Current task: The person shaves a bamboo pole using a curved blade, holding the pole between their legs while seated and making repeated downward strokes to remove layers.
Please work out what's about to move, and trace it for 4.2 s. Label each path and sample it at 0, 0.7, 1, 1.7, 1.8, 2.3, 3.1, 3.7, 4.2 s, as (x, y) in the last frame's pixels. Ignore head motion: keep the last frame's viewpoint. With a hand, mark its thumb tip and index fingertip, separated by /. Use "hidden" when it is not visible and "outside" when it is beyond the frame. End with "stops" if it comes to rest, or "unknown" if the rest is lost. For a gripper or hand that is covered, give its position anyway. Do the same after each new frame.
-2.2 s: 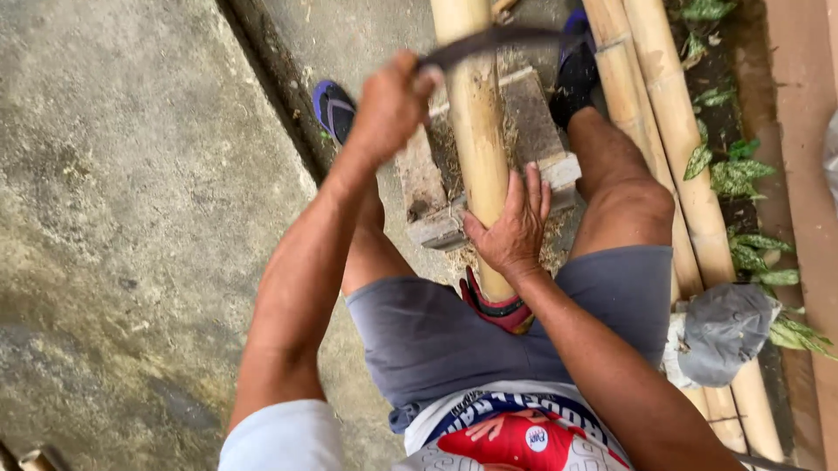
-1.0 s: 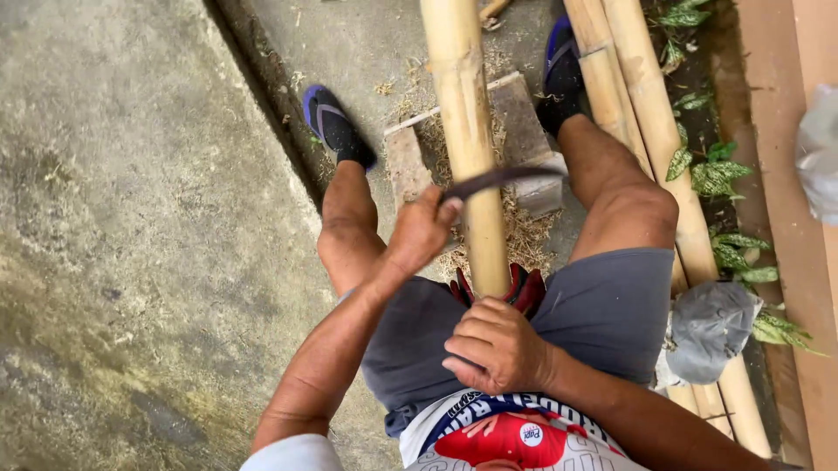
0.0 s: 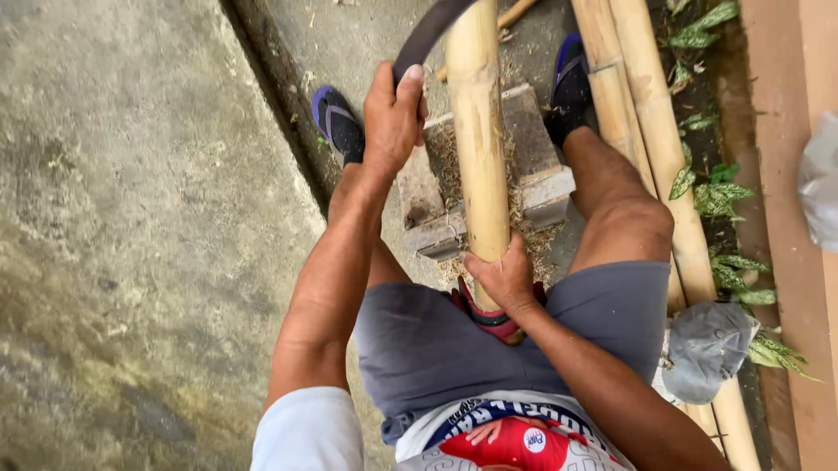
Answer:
curved dark blade: (432, 24) (456, 29) (397, 4) (429, 48) (452, 51) (407, 18) (487, 50) (469, 75) (501, 80)
thick bamboo pole: (481, 141) (467, 142) (457, 144) (455, 146) (459, 150) (456, 143) (479, 156) (478, 158) (487, 154)
left hand: (416, 73)/(416, 89) (411, 74)/(408, 76) (395, 53)/(386, 69) (414, 75)/(408, 80) (414, 82)/(406, 91) (400, 70)/(388, 89) (458, 80)/(441, 79) (451, 89)/(440, 101) (463, 107)/(454, 100)

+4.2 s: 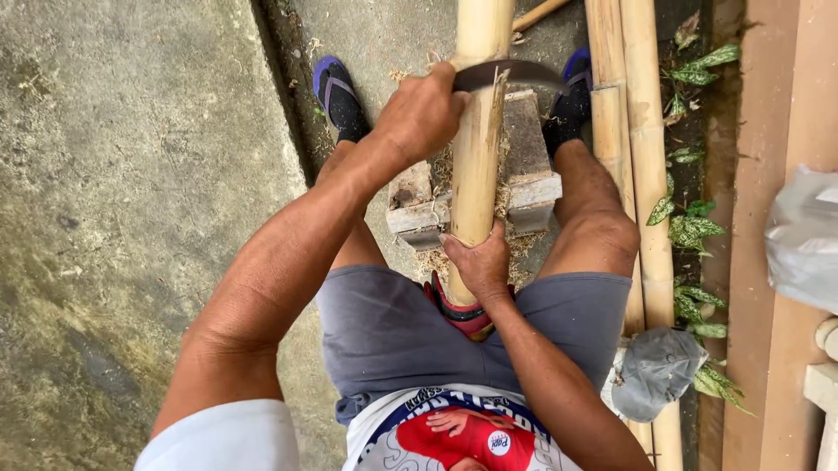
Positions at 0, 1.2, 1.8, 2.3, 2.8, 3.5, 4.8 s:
curved dark blade: (504, 71) (505, 35) (460, 29) (494, 30) (510, 54) (504, 50) (494, 52)
left hand: (461, 90)/(453, 82) (458, 64)/(441, 60) (450, 45)/(440, 32) (452, 54)/(460, 39) (466, 74)/(459, 64) (454, 60)/(451, 62) (455, 83)/(455, 90)

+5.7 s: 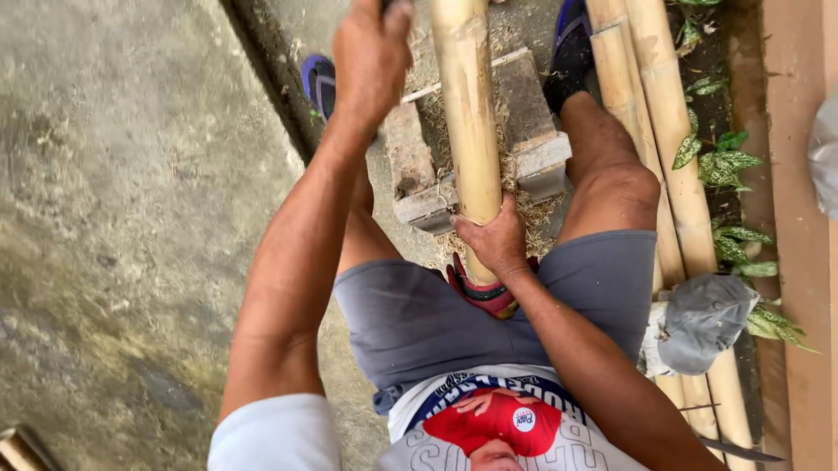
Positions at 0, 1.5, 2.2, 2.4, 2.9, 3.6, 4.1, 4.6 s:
curved dark blade: (389, 4) (455, 36) (483, 3) outside outside outside outside outside
left hand: outside/(407, 6) (420, 36)/(408, 43) (433, 7)/outside (433, 6)/(427, 5) (430, 20)/(423, 13) (432, 26)/(423, 22) (418, 9)/outside (419, 31)/(413, 38)

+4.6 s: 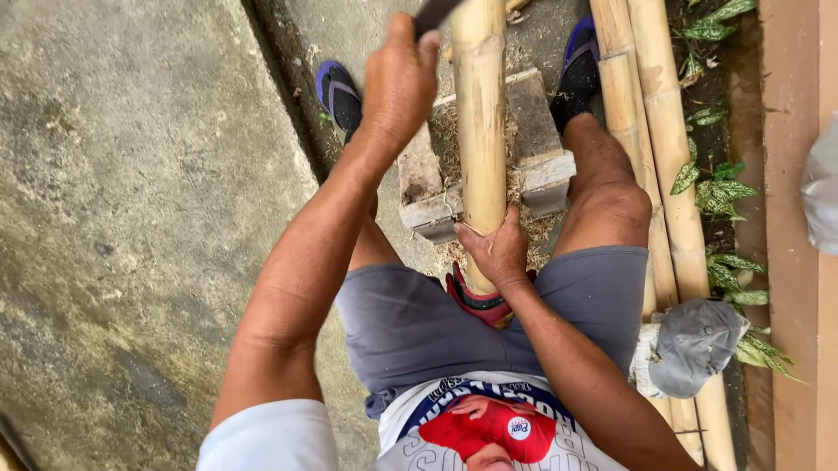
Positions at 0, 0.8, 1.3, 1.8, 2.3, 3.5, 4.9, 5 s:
curved dark blade: (436, 12) (510, 19) (509, 51) (498, 25) (487, 37) (483, 74) (488, 43) (488, 38)
thick bamboo pole: (482, 141) (483, 141) (482, 140) (482, 135) (493, 134) (497, 116) stops
left hand: (438, 48)/(432, 54) (472, 44)/(461, 39) (465, 49)/(463, 52) (447, 48)/(440, 57) (456, 76)/(456, 83) (448, 107)/(440, 112) (457, 50)/(436, 64) (454, 55)/(434, 73)
right hand: (458, 227)/(495, 210) (459, 228)/(495, 210) (459, 229)/(494, 209) (461, 231)/(496, 211) (468, 234)/(496, 213) (531, 52)/(539, 28) (543, 17)/(541, 14) (541, 28)/(539, 29)

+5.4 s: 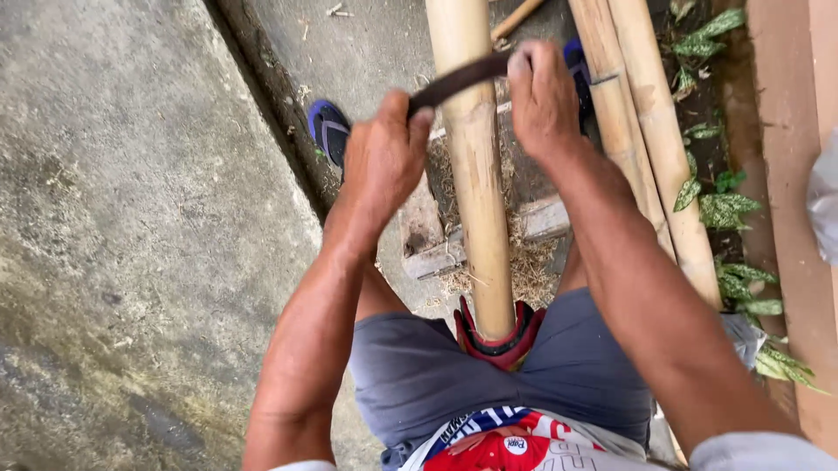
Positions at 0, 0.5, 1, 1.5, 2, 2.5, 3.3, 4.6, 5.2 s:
curved dark blade: (460, 79) (489, 48) (485, 128) (471, 119) (470, 130) (469, 105) (473, 99) (466, 87) (470, 117)
left hand: (426, 111)/(407, 124) (436, 85)/(415, 86) (454, 139)/(439, 137) (443, 150)/(423, 156) (440, 152)/(427, 148) (432, 130)/(415, 133) (436, 136)/(421, 137) (428, 116)/(411, 117) (438, 138)/(427, 143)
right hand: (516, 60)/(518, 60) (502, 186)/(522, 159) (511, 269)/(517, 274) (523, 99)/(522, 95) (523, 114)/(519, 101) (519, 95)/(517, 89) (523, 86)/(522, 74) (524, 81)/(528, 72) (530, 112)/(534, 108)

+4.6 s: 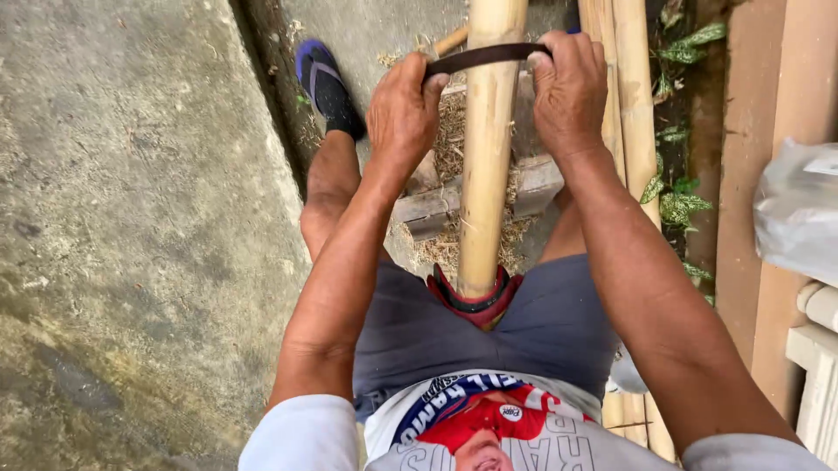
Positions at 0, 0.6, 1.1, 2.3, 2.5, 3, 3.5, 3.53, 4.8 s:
curved dark blade: (484, 55) (483, 86) (483, 95) (497, 68) (489, 85) (486, 167) (487, 134) (488, 136) (487, 83)
left hand: (443, 77)/(425, 76) (449, 101)/(434, 107) (456, 108)/(445, 99) (460, 96)/(444, 93) (456, 118)/(439, 115) (458, 174)/(441, 171) (459, 144)/(444, 143) (459, 148)/(444, 146) (455, 104)/(436, 101)
right hand: (538, 60)/(544, 52) (541, 91)/(545, 88) (542, 90)/(548, 83) (559, 68)/(569, 81) (556, 88)/(558, 94) (542, 172)/(545, 179) (541, 144)/(553, 146) (539, 147)/(552, 149) (545, 89)/(562, 99)

